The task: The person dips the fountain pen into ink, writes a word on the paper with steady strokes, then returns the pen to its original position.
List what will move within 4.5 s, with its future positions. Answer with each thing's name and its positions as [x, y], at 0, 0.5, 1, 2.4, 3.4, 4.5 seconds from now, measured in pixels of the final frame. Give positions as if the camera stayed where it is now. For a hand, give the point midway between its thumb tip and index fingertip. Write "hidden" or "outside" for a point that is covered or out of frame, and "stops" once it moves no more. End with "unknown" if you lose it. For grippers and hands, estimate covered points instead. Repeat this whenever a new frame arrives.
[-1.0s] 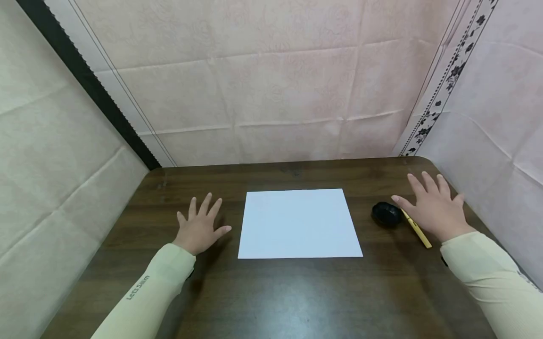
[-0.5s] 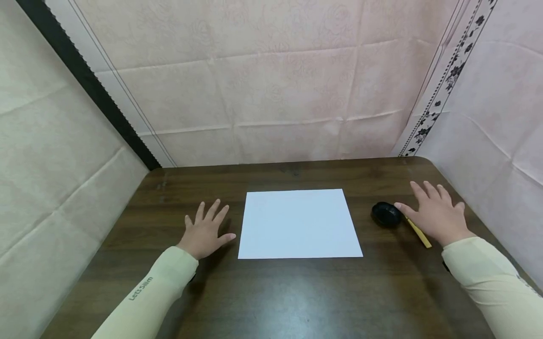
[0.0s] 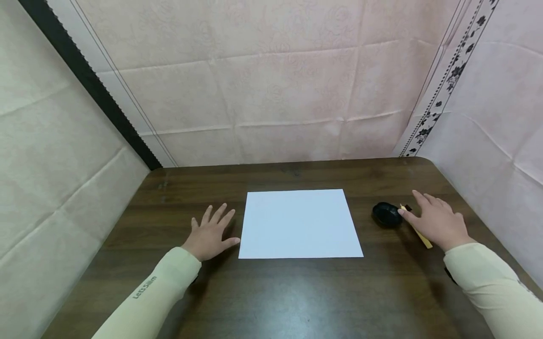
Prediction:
left hand: [234, 225] [241, 229] [245, 234] unknown
right hand: [404, 200] [404, 206] [405, 212] [412, 226] [415, 231] [419, 227]

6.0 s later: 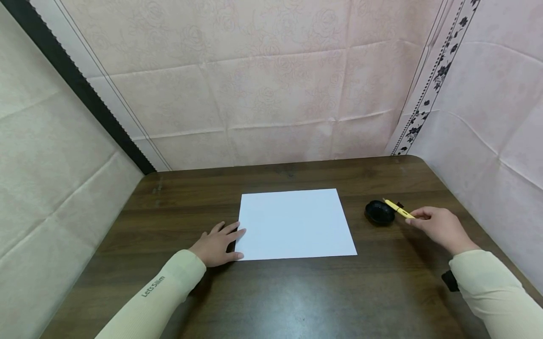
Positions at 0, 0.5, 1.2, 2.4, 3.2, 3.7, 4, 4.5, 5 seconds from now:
yellow fountain pen: [405, 213] [402, 212] [399, 212] [399, 213] [400, 212] [399, 210] [400, 209] [400, 208] [400, 201]
right hand: [406, 220] [406, 219] [403, 217] [400, 216] [397, 213] [396, 210] [397, 210] [399, 208] [400, 200]

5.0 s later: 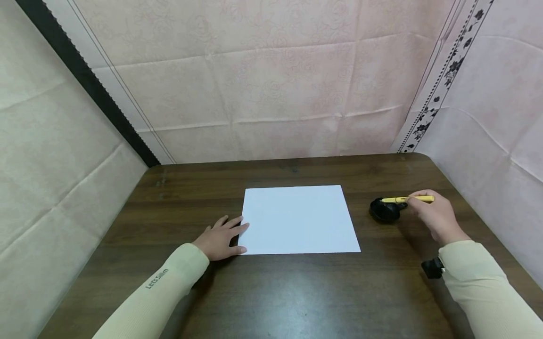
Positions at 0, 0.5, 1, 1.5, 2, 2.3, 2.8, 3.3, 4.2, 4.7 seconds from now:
yellow fountain pen: [406, 200] [401, 192] [392, 188] [381, 185] [369, 183] [362, 181] [355, 182] [343, 183] [327, 187] [318, 189]
right hand: [406, 199] [399, 191] [389, 186] [379, 183] [367, 180] [360, 178] [353, 179] [342, 181] [326, 184] [317, 188]

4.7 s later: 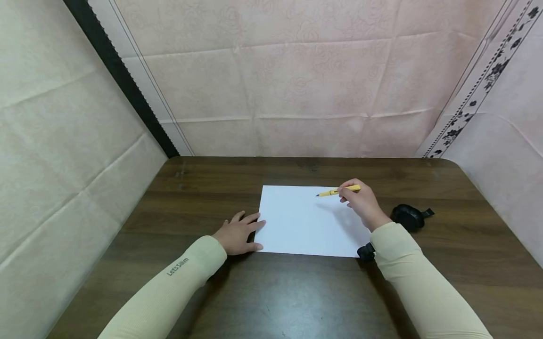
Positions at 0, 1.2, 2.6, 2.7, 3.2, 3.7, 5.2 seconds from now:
yellow fountain pen: [339, 191] [321, 195] [317, 198] [317, 198] [322, 197] [327, 197] [345, 198]
right hand: [337, 189] [319, 193] [317, 196] [317, 196] [321, 196] [327, 196] [344, 196]

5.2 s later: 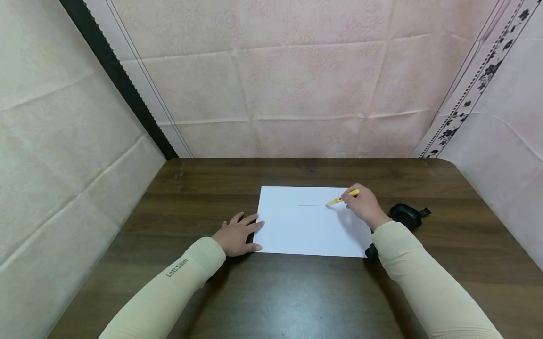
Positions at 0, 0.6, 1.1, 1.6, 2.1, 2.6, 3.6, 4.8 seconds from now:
yellow fountain pen: [343, 198] [346, 198] [345, 196] [338, 194] [334, 191] [330, 189] stops
right hand: [342, 196] [346, 195] [344, 195] [338, 193] [333, 189] [330, 187] [328, 188] [329, 191]

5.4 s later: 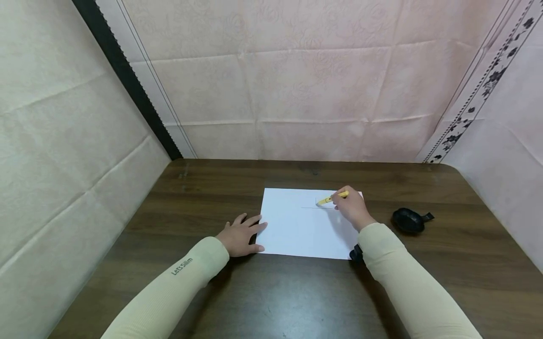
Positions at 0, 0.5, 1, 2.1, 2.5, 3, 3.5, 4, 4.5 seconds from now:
yellow fountain pen: [333, 198] [332, 200] [332, 202] [330, 207] [329, 210] [328, 212] [327, 214] [325, 217] [324, 219]
right hand: [332, 197] [332, 198] [331, 200] [329, 206] [328, 209] [327, 211] [326, 213] [324, 215] [323, 217]

